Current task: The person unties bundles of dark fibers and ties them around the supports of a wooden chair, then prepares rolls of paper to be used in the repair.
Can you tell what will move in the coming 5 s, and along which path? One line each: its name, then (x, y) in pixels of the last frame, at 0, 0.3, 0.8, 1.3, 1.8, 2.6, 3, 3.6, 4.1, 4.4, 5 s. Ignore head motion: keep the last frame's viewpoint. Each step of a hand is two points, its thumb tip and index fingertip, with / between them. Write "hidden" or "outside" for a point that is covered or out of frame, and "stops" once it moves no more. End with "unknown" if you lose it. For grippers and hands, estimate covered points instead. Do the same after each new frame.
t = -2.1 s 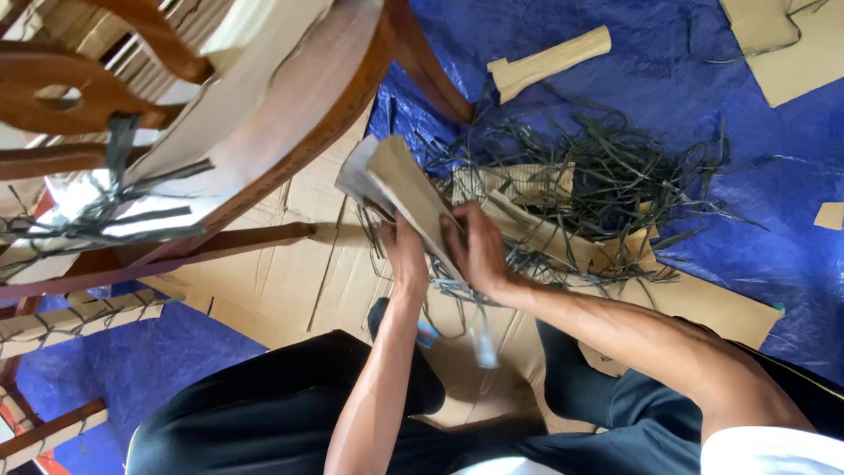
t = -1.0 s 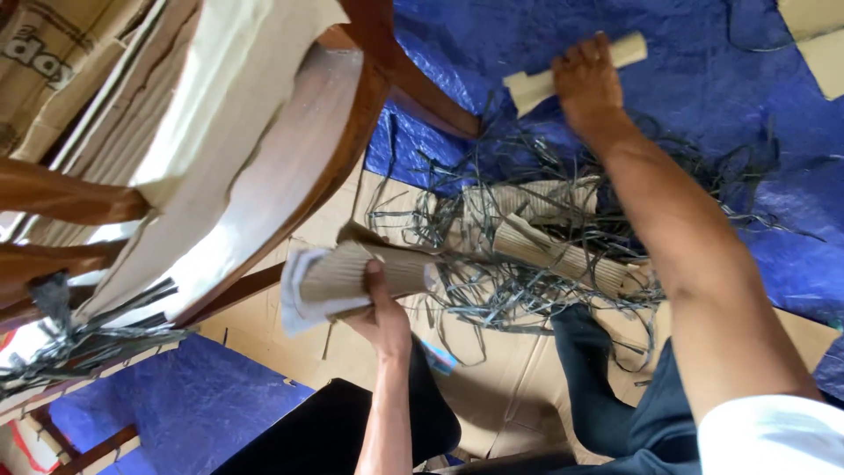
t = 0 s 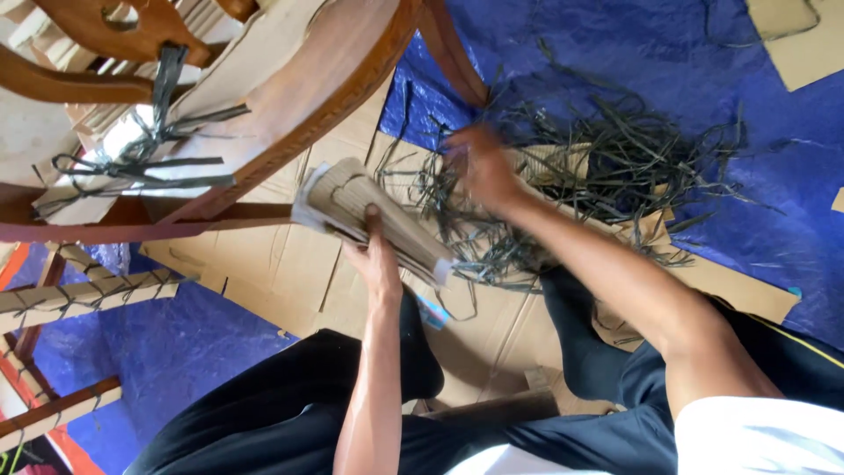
stack of curved cardboard pieces: (369, 222) (371, 220) (368, 209) (360, 200) (369, 196) (372, 196) (372, 194) (379, 202) (365, 203) (358, 206) (321, 213)
wide corrugated cardboard piece: (547, 164) (507, 163) (514, 85) (450, 135) (384, 186) hidden hidden hidden hidden hidden hidden
long corrugated cardboard piece: (580, 224) (580, 224) (580, 224) (580, 224) (580, 224) (518, 185) (499, 174) (395, 204) hidden hidden hidden
pile of dark fiber strips: (600, 172) (600, 172) (600, 172) (600, 172) (600, 172) (600, 172) (600, 172) (600, 172) (590, 180) (593, 168) (590, 148)
left hand: (372, 209)/(365, 202) (373, 209)/(373, 205) (374, 205)/(367, 197) (363, 201)/(357, 193) (379, 210)/(383, 205) (385, 203)/(365, 195) (383, 203)/(355, 193) (405, 221)/(382, 207) (373, 207)/(362, 204) (371, 212)/(357, 211) (332, 217)/(325, 217)
right hand: (459, 165)/(451, 143) (547, 151)/(548, 149) (555, 108)/(557, 97) (497, 131)/(503, 121) (411, 208)/(423, 199) (513, 156)/(518, 156) (484, 153)/(484, 144) (406, 186)/(424, 188) (493, 172)/(492, 143) (468, 261)/(449, 243) (463, 243)/(431, 230)

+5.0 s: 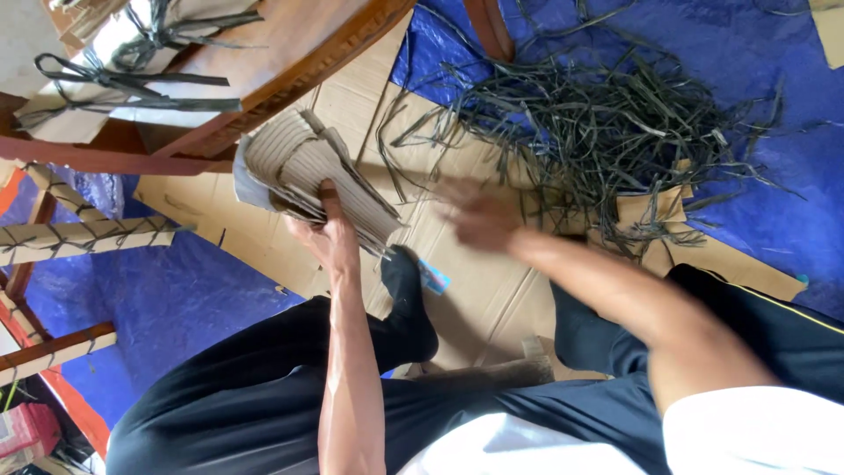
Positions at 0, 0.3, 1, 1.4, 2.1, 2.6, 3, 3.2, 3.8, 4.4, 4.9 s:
stack of curved cardboard pieces: (314, 178) (336, 222) (348, 235) (354, 247) (383, 240) (346, 217) (356, 215) (358, 222) (364, 230) (340, 222) (278, 249)
pile of dark fiber strips: (613, 132) (611, 142) (626, 148) stops
left hand: (326, 184)/(319, 182) (348, 230)/(327, 219) (368, 224)/(363, 221) (372, 231)/(364, 225) (403, 233)/(394, 206) (380, 217)/(374, 211) (387, 216)/(387, 212) (376, 223)/(366, 214) (362, 232)/(343, 218) (362, 218)/(338, 198) (353, 249)/(343, 206)
right hand: (463, 223)/(430, 206) (413, 244)/(382, 218) (535, 157)/(540, 129) (474, 223)/(459, 198) (404, 246)/(403, 223) (392, 220)/(399, 200) (387, 236)/(387, 214) (404, 232)/(405, 204) (622, 131)/(632, 106) (599, 165)/(608, 153) (619, 94)/(613, 93)

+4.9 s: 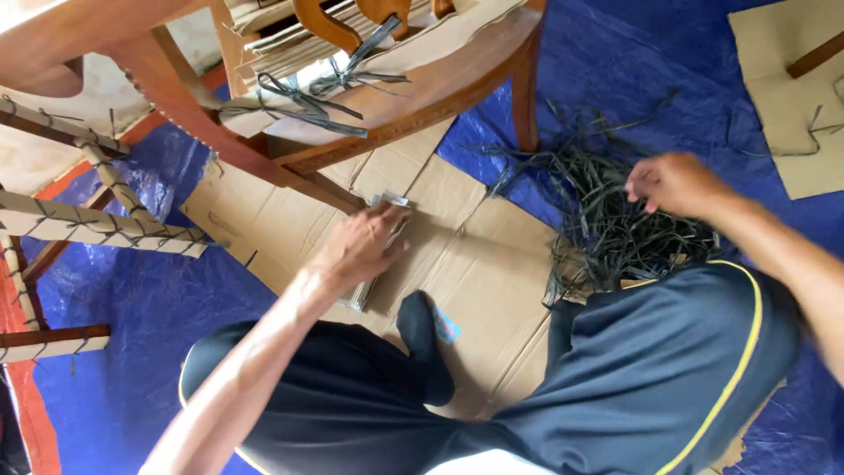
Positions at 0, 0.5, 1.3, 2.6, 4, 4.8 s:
dark fiber strip: (633, 185) (579, 116) (522, 84) outside outside outside
left hand: (407, 245)/(408, 210) (531, 143)/(531, 101) (457, 49)/outside (450, 38)/outside (452, 51)/(456, 31) (447, 11)/outside
right hand: (630, 183)/(625, 182) (591, 132)/(582, 132) (535, 93)/(523, 111) (448, 18)/(441, 28) outside (487, 0)/(463, 24)

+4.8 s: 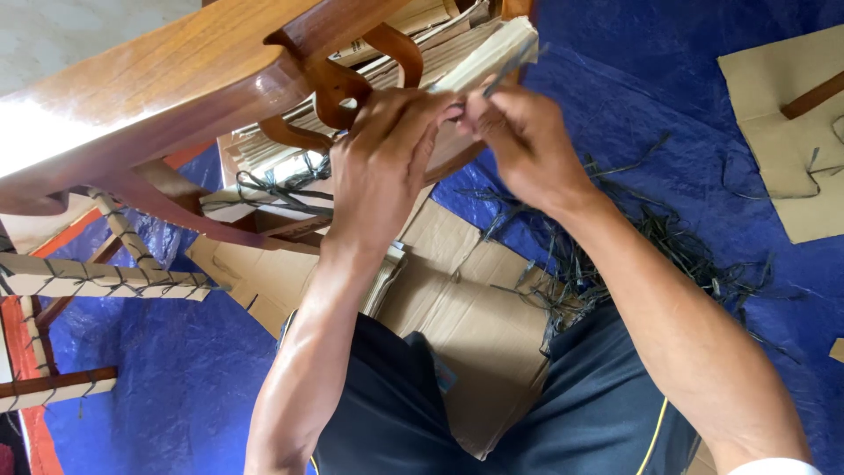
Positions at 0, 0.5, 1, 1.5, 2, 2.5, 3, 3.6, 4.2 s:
dark fiber strip: (491, 87) (442, 120) (460, 134) (433, 97) (446, 98) (435, 104) (438, 103) (445, 100) (452, 100)
left hand: (435, 116)/(446, 96) (435, 123)/(442, 101) (440, 100)/(450, 101) (412, 71)/(403, 53) (446, 144)/(438, 134) (442, 137)/(465, 136) (430, 139)/(444, 147) (433, 125)/(430, 120) (442, 114)/(433, 105)
right hand: (471, 107)/(450, 119) (450, 126)/(450, 120) (446, 120)/(458, 116) (461, 130)/(467, 117) (450, 97)/(453, 90) (440, 87)/(448, 86) (449, 92)/(450, 88) (456, 102)/(449, 99) (455, 97)/(457, 87)

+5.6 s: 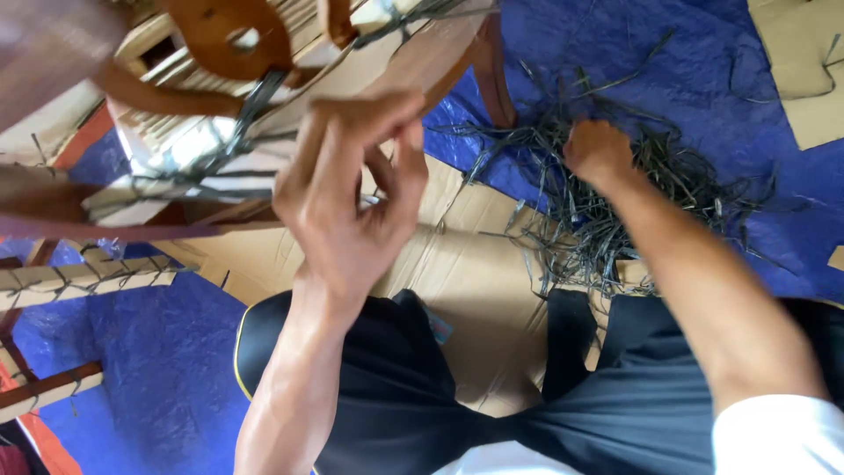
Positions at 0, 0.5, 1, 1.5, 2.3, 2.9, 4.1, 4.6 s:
dark fiber strip: hidden (550, 130) (558, 115) (554, 105) (552, 98) (426, 47) (408, 28) (420, 42)
left hand: (409, 116)/(406, 93) (399, 116)/(397, 96) (387, 141)/(384, 125) (445, 125)/(433, 34) (468, 123)/(466, 119) (419, 77)/(401, 72) (405, 53)/(379, 72) (354, 36)/outside
right hand: (563, 148)/(571, 138) (556, 131)/(556, 116) (557, 124)/(557, 115) (549, 99)/(539, 88) (549, 78)/(558, 74) (433, 36)/(431, 46) outside/(427, 26) outside/(434, 32)

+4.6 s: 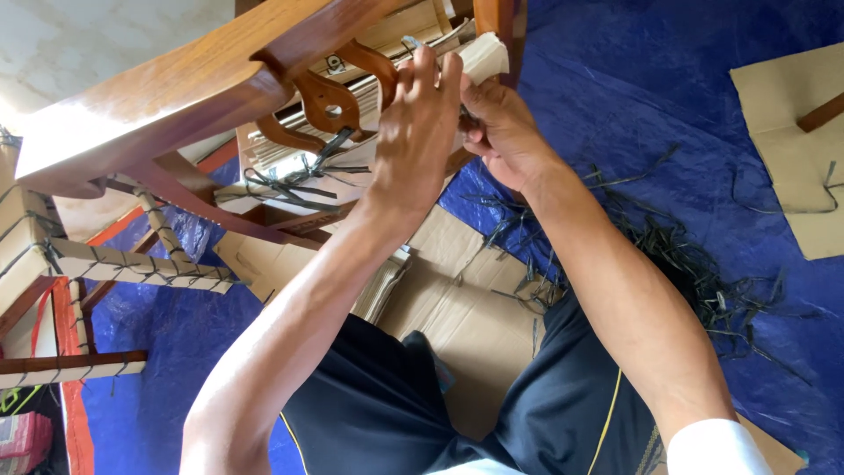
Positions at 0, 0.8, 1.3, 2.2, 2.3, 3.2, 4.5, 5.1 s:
dark fiber strip: (462, 112) (431, 50) (429, 41) (431, 89) (441, 102) (447, 100) (457, 132) (472, 139)
left hand: (419, 103)/(440, 53) (431, 125)/(436, 52) (442, 108)/(437, 45) (449, 93)/(433, 45) (433, 99)/(428, 58) (453, 128)/(453, 105) (403, 106)/(436, 63) (430, 110)/(436, 102)
right hand: (467, 79)/(473, 108) (460, 85)/(457, 100) (455, 85)/(457, 100) (455, 101)/(454, 112) (460, 103)/(463, 109) (477, 127)/(467, 105) (445, 121)/(456, 115) (449, 120)/(457, 113)

